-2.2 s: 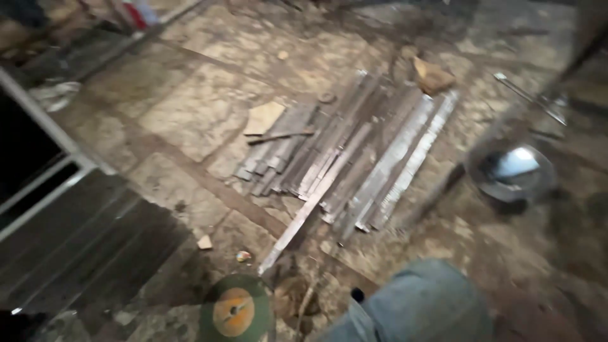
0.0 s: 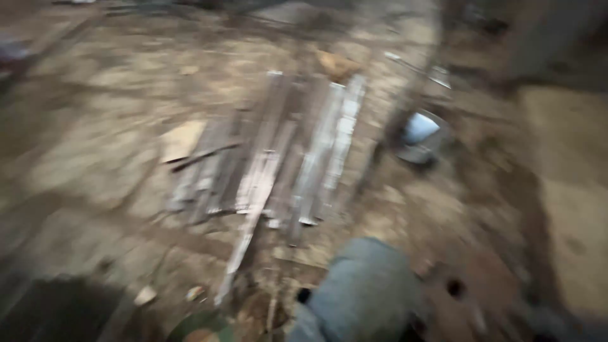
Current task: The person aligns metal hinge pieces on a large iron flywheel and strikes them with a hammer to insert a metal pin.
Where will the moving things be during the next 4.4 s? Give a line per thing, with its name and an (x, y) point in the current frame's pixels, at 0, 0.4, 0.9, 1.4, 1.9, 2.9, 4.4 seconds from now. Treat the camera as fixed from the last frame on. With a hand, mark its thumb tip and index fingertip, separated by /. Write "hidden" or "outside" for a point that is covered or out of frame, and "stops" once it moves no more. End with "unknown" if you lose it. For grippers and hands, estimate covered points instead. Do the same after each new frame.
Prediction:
right hand: (391, 298)/(394, 298) outside outside outside outside outside outside

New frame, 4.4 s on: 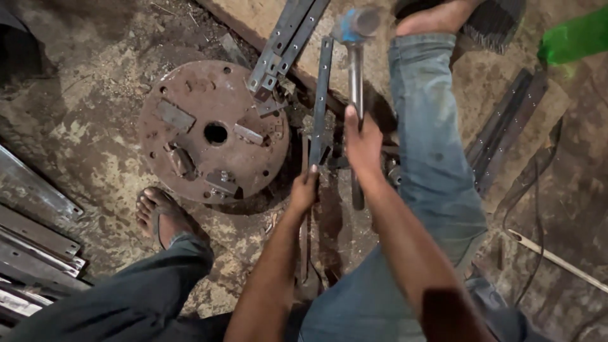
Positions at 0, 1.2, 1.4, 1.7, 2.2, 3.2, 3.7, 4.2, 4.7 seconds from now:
blue-headed hammer: (356, 95) (375, 141) (371, 141) (370, 141) (367, 143) (332, 103) (363, 124) (367, 112) (367, 112)
grey metal hinge strip with holes: (320, 106) (336, 107) (329, 110) (326, 111) (314, 109) (315, 114) (315, 116) (325, 121) (368, 125)
left hand: (315, 168)/(319, 178) (328, 138)/(346, 149) (323, 138)/(339, 153) (322, 141)/(334, 156) (308, 159)/(323, 168) (308, 168)/(311, 174) (307, 170)/(315, 177) (326, 175)/(327, 177) (309, 203)/(288, 194)
right hand: (350, 110)/(348, 127) (372, 120)/(359, 138) (371, 119)/(358, 138) (371, 118)/(357, 138) (362, 121)/(354, 143) (331, 104)/(339, 116) (356, 121)/(373, 120) (329, 121)/(335, 116) (367, 135)/(364, 133)

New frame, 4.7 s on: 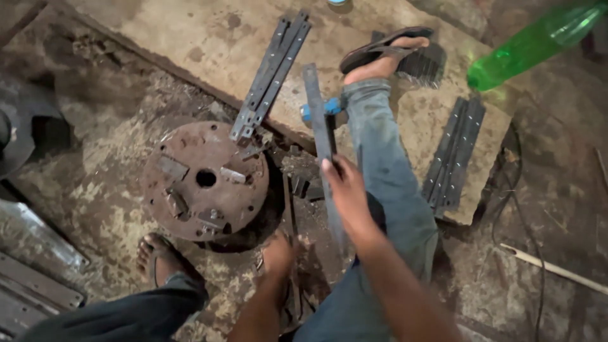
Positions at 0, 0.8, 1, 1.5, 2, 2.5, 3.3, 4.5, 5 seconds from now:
grey metal hinge strip with holes: (325, 157) (330, 169) (320, 178) (316, 181) (312, 182) (313, 181) (330, 166) (306, 184) (309, 181)
long rusty metal bar: (292, 242) (294, 191) (289, 181) (302, 183) (300, 179) (300, 179) (291, 180) (293, 180) (296, 179)
left hand: (298, 239)/(277, 234) (299, 193)/(288, 175) (293, 176)/(288, 159) (302, 177)/(299, 162) (297, 175)/(298, 163) (298, 176)/(300, 164) (287, 172)/(287, 161) (289, 174)/(292, 161) (293, 176)/(294, 162)
right hand: (324, 165)/(324, 165) (330, 168)/(329, 160) (321, 174)/(322, 166) (315, 176)/(316, 170) (313, 178)/(312, 172) (313, 176)/(313, 170) (341, 165)/(326, 161) (305, 181)/(308, 161) (308, 177)/(311, 159)

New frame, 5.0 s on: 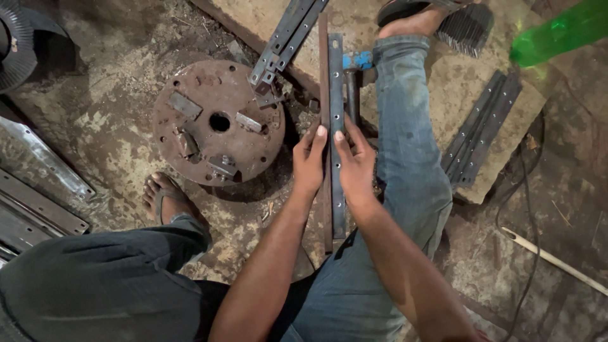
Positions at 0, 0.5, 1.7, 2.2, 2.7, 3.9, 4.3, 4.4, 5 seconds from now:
blue-headed hammer: (352, 103) (352, 103) (352, 103) (352, 103) (352, 103) (349, 109) (352, 117) (352, 122) (336, 99)
grey metal hinge strip with holes: (337, 138) (337, 138) (330, 137) (327, 136) (323, 143) (310, 103) (318, 87) (320, 85) (318, 105)
long rusty metal bar: (326, 133) (325, 133) (321, 132) (319, 132) (316, 135) (297, 193) stops
left hand: (322, 131)/(322, 117) (321, 131)/(322, 118) (319, 132)/(317, 117) (315, 133)/(318, 123) (314, 139)/(311, 128) (298, 145)/(307, 154) (305, 135)/(312, 146) (310, 134)/(312, 142) (308, 144)/(308, 151)
right hand: (338, 134)/(343, 115) (337, 134)/(342, 115) (329, 140)/(335, 123) (327, 138)/(330, 122) (323, 141)/(326, 128) (330, 123)/(345, 109) (342, 133)/(352, 133) (342, 134)/(345, 141) (332, 109)/(334, 125)

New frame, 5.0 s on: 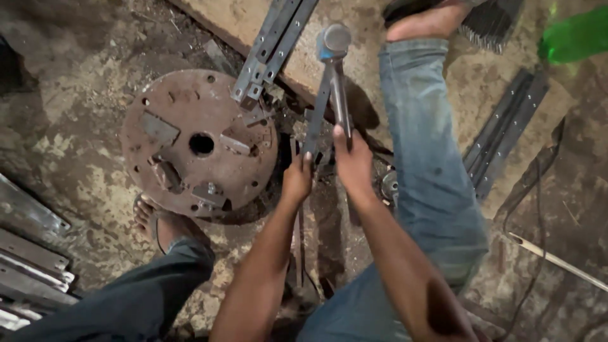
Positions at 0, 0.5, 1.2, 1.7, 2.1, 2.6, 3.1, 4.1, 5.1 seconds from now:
blue-headed hammer: (342, 112) (359, 137) (363, 138) (364, 113) (355, 100) (365, 127) (366, 125) (354, 105) (359, 121)
grey metal hinge strip with holes: (318, 109) (325, 104) (330, 115) (320, 102) (327, 110) (325, 110) (341, 113) (326, 101) (329, 96)
left hand: (308, 155)/(308, 161) (313, 161)/(312, 165) (315, 149)/(337, 162) (312, 163)/(314, 171) (313, 167)/(314, 173) (313, 167)/(317, 176) (332, 146)/(347, 159) (314, 165)/(317, 175) (319, 135)/(337, 147)
right hand: (337, 127)/(339, 141) (356, 137)/(347, 157) (362, 136)/(350, 153) (359, 130)/(350, 150) (350, 112)/(346, 131) (362, 124)/(353, 143) (365, 124)/(349, 150) (353, 109)/(347, 128) (352, 135)/(369, 134)

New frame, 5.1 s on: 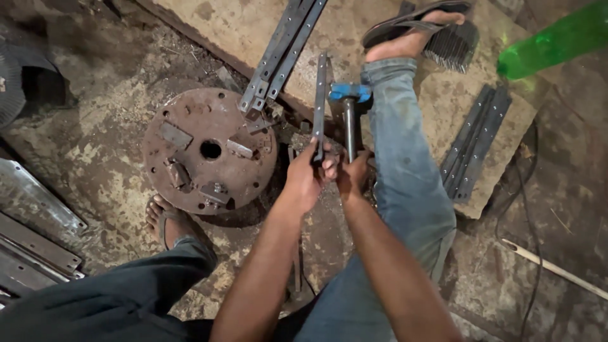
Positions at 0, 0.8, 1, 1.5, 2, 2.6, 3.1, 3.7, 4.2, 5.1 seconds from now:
blue-headed hammer: (350, 138) (352, 138) (352, 136) (349, 117) (341, 116) (355, 139) (359, 135) (353, 137) (339, 123) (346, 132)
grey metal hinge strip with holes: (319, 109) (312, 101) (314, 95) (327, 84) (328, 92) (324, 101) (332, 91) (315, 98) (327, 97) (318, 99)
left hand: (311, 141)/(326, 151) (309, 136)/(314, 154) (307, 135)/(314, 153) (317, 123)/(320, 135) (315, 137)/(316, 146) (314, 142)/(320, 148) (325, 129)/(334, 139) (306, 154)/(310, 161) (320, 138)/(322, 147) (307, 157)/(313, 163)
right hand: (344, 150)/(358, 149) (344, 150)/(354, 151) (345, 149)/(357, 153) (348, 132)/(340, 149) (342, 121)/(338, 142) (357, 134)/(346, 154) (359, 132)/(341, 144) (349, 137)/(340, 154) (339, 130)/(336, 150) (341, 140)/(346, 150)

